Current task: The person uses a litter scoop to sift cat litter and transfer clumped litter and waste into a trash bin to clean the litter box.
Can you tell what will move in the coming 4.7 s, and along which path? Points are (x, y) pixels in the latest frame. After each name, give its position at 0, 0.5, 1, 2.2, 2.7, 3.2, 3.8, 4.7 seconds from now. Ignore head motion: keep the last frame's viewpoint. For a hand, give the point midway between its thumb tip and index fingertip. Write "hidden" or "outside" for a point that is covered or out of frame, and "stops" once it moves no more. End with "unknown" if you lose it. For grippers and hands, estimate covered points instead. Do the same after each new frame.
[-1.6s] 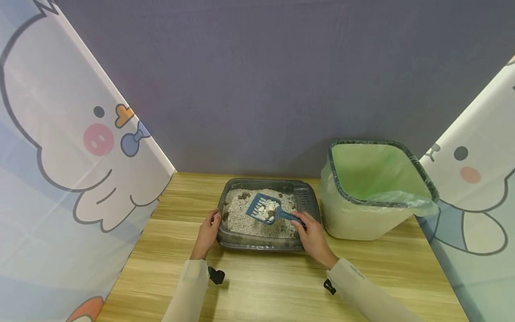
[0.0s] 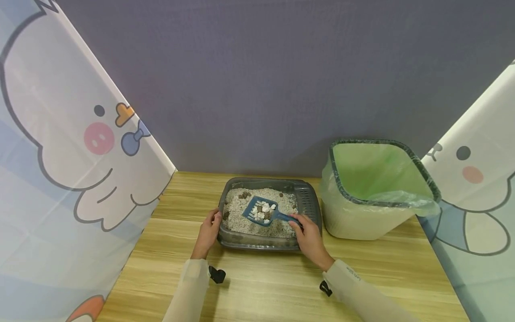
blue slotted litter scoop: (266, 212) (271, 191) (285, 174) (400, 165) (388, 151) (289, 198) (269, 208) (260, 199)
right hand: (289, 222) (299, 204) (319, 186) (447, 179) (431, 172) (321, 205) (282, 211) (272, 200)

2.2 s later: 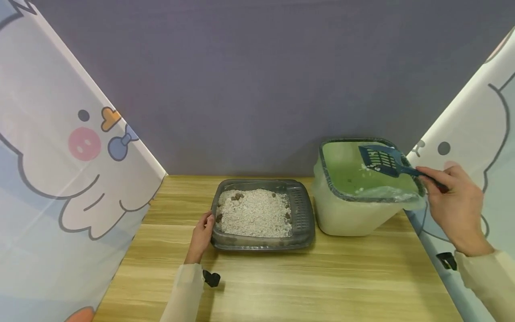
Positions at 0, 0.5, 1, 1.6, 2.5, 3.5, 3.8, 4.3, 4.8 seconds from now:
blue slotted litter scoop: (387, 162) (376, 149) (283, 198) (262, 208) (253, 199) (239, 202) (245, 198) (253, 195) (255, 197)
right hand: (431, 174) (416, 169) (313, 204) (276, 211) (265, 200) (253, 204) (263, 203) (275, 207) (277, 209)

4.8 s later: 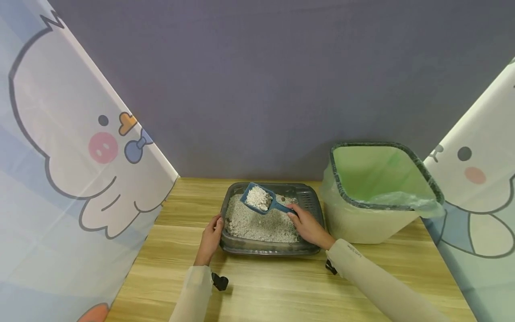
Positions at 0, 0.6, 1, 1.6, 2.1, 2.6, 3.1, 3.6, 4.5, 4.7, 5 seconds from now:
blue slotted litter scoop: (264, 200) (268, 203) (266, 205) (264, 205) (264, 205) (268, 199) (277, 181) (368, 154) (371, 146) (334, 157) (285, 202)
right hand: (286, 213) (291, 214) (290, 214) (291, 216) (291, 213) (294, 210) (313, 191) (411, 162) (416, 162) (375, 173) (308, 206)

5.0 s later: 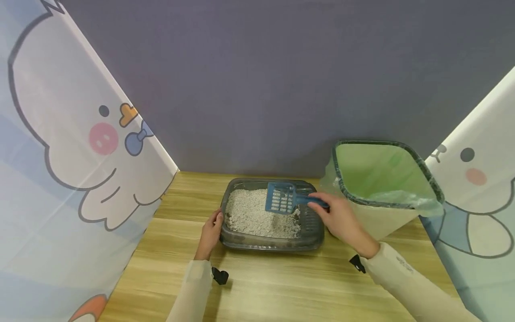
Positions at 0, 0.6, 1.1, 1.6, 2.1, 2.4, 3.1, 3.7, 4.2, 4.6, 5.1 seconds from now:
blue slotted litter scoop: (286, 199) (264, 226) (254, 226) (251, 223) (248, 220) (245, 214) (254, 202) (274, 190) (275, 187) stops
right hand: (310, 203) (277, 227) (262, 231) (259, 229) (260, 224) (261, 220) (274, 213) (294, 207) (297, 208) (297, 209) (295, 213)

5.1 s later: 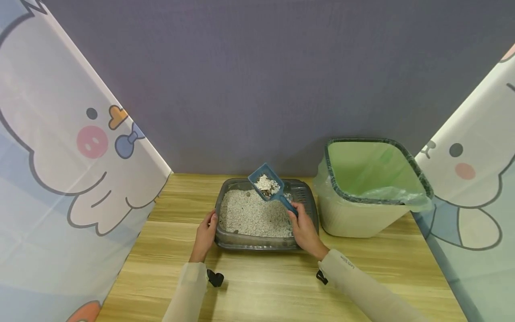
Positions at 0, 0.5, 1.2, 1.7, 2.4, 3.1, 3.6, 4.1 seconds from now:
blue slotted litter scoop: (270, 186) (268, 193) (272, 193) (266, 206) (270, 192) (285, 171) (352, 150) (383, 156)
right hand: (290, 212) (289, 211) (293, 210) (289, 217) (294, 209) (321, 186) (393, 166) (423, 169)

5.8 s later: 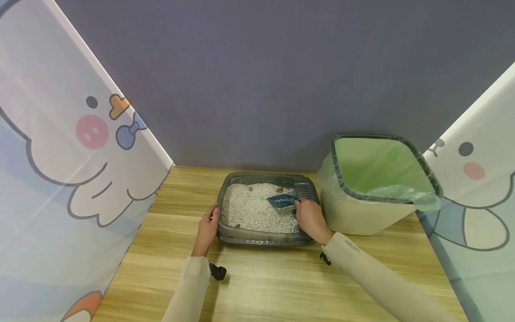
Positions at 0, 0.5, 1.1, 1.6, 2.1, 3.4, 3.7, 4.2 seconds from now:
blue slotted litter scoop: (283, 201) (285, 194) (283, 194) (273, 193) (267, 193) (246, 193) (249, 191) (262, 189)
right hand: (296, 207) (300, 196) (299, 195) (289, 195) (277, 195) (262, 195) (270, 197) (285, 203)

